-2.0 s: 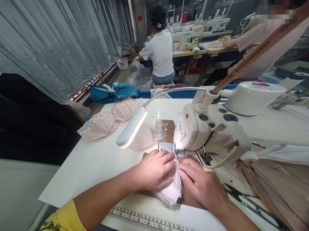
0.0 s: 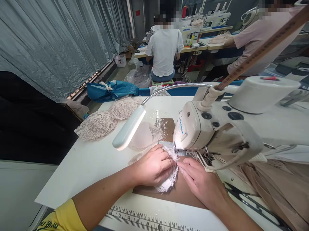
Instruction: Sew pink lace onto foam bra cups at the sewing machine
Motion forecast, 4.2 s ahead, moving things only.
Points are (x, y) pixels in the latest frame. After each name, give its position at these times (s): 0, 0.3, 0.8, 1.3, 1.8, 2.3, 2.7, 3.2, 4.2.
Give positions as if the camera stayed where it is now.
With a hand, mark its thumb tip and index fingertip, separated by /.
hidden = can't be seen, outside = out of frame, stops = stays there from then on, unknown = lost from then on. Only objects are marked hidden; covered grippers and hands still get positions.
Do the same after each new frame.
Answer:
foam bra cup with pink lace: (162, 171) (161, 170) (160, 171) (160, 167) (158, 165) (158, 164) (158, 163) (157, 163) (157, 161)
left hand: (173, 170)/(176, 165) (172, 170)/(172, 167) (171, 169)/(169, 168) (169, 165)/(171, 161) (170, 167)/(172, 164) (170, 169)/(165, 167) (170, 168)/(164, 166) (172, 171)/(175, 164) (173, 168)/(177, 159)
right hand: (184, 166)/(177, 164) (180, 161)/(175, 157) (183, 166)/(176, 166) (187, 167)/(175, 159) (187, 171)/(174, 164) (186, 168)/(176, 159) (185, 172)/(173, 170) (186, 169)/(175, 164) (187, 162)/(178, 155)

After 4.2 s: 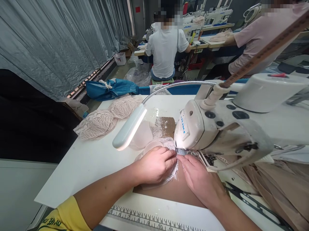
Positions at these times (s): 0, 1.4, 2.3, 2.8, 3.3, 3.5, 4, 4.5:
foam bra cup with pink lace: (158, 160) (160, 154) (160, 150) stops
left hand: (173, 167)/(178, 159) (170, 159)/(176, 153) (163, 160)/(158, 160) (148, 207)/(148, 210) (166, 161)/(159, 166) (164, 161)/(159, 165) (169, 170)/(178, 165) (170, 170)/(178, 161)
right hand: (188, 161)/(178, 155) (187, 165)/(177, 157) (189, 166)/(179, 165) (189, 167)/(178, 165) (187, 167)/(177, 161) (186, 168)/(176, 161) (190, 171)/(177, 166) (190, 168)/(177, 160)

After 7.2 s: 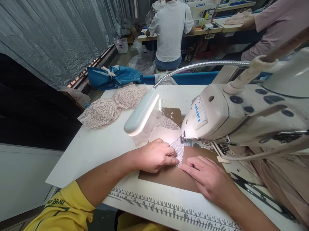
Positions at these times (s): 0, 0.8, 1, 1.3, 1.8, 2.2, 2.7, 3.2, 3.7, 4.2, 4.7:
foam bra cup with pink lace: (166, 139) (166, 138) (166, 137) (165, 137) (165, 137) (165, 136) (165, 135) (164, 131) (162, 132) (162, 148) (163, 146)
left hand: (169, 164)/(179, 163) (171, 158)/(181, 152) (171, 154)/(182, 147) (168, 154)/(180, 148) (168, 152)/(180, 146) (169, 152)/(180, 146) (171, 150)/(181, 148) (170, 146)/(181, 142) (169, 145)/(178, 139) (175, 154)/(177, 150) (181, 156)/(183, 148)
right hand: (195, 170)/(179, 166) (193, 170)/(181, 168) (193, 170)/(183, 171) (193, 169)/(182, 170) (191, 168)/(179, 166) (193, 165)/(180, 162) (197, 159)/(182, 150) (196, 156)/(183, 147) (196, 155)/(183, 147) (195, 158)/(182, 150) (194, 157)/(182, 150)

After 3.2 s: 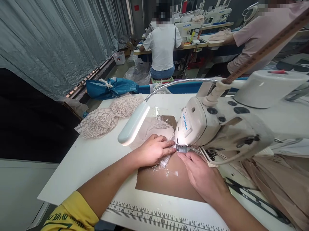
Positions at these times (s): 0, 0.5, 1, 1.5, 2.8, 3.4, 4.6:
foam bra cup with pink lace: (160, 139) (158, 139) (158, 156) (159, 154) (155, 149) (155, 148) (156, 144)
left hand: (166, 153)/(177, 149) (165, 152)/(173, 145) (171, 161)/(172, 157) (176, 162)/(178, 155) (171, 170)/(170, 166) (170, 165)/(172, 163) (169, 160)/(176, 151)
right hand: (191, 162)/(178, 153) (190, 161)/(178, 153) (190, 164)/(178, 156) (189, 164)/(178, 157) (181, 163)/(179, 166) (182, 169)/(181, 176) (185, 169)/(177, 162)

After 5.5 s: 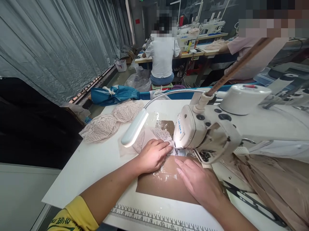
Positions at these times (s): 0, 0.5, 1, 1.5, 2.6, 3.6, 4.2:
foam bra cup with pink lace: (152, 141) (148, 154) (156, 173) (154, 184) (155, 190) (156, 194) (156, 197)
black thread snips: (245, 198) (240, 197) (234, 195) (229, 193) (189, 168) (180, 175) (180, 172)
left hand: (166, 155)/(173, 148) (159, 168)/(164, 171) (157, 158)/(158, 142) (161, 164)/(160, 162) (162, 169)/(163, 166) (167, 172)/(164, 173) (160, 178)/(162, 173)
right hand: (182, 167)/(177, 159) (204, 183)/(195, 172) unknown

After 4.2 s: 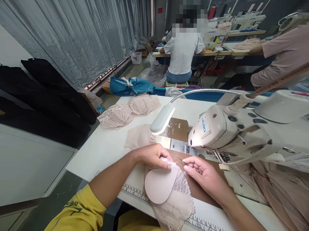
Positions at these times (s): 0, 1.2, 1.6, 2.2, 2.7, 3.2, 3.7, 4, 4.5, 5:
foam bra cup with pink lace: (166, 186) (169, 187) (170, 187) (174, 178) (177, 185) (173, 173) (168, 161) (167, 162) (167, 159) (169, 157)
black thread snips: (194, 168) (189, 169) (188, 170) (200, 171) (200, 179) (196, 174) (197, 173) (195, 175) (196, 176) (197, 173)
left hand: (172, 170)/(174, 167) (178, 172)/(172, 170) (174, 169)/(174, 167) (167, 147)/(172, 141) (180, 179)/(181, 164) (176, 169)/(186, 153) (174, 159)/(187, 153) (188, 168)/(189, 156) (185, 164)/(189, 154) (184, 159)/(189, 154)
right hand: (184, 165)/(182, 164) (180, 166)/(178, 169) (178, 167)/(178, 167) (189, 165)/(197, 175) (198, 174)/(193, 177) (199, 173)/(186, 156) (200, 170)/(186, 158) (199, 171)/(186, 160) (198, 170)/(185, 159) (200, 167)/(188, 155)

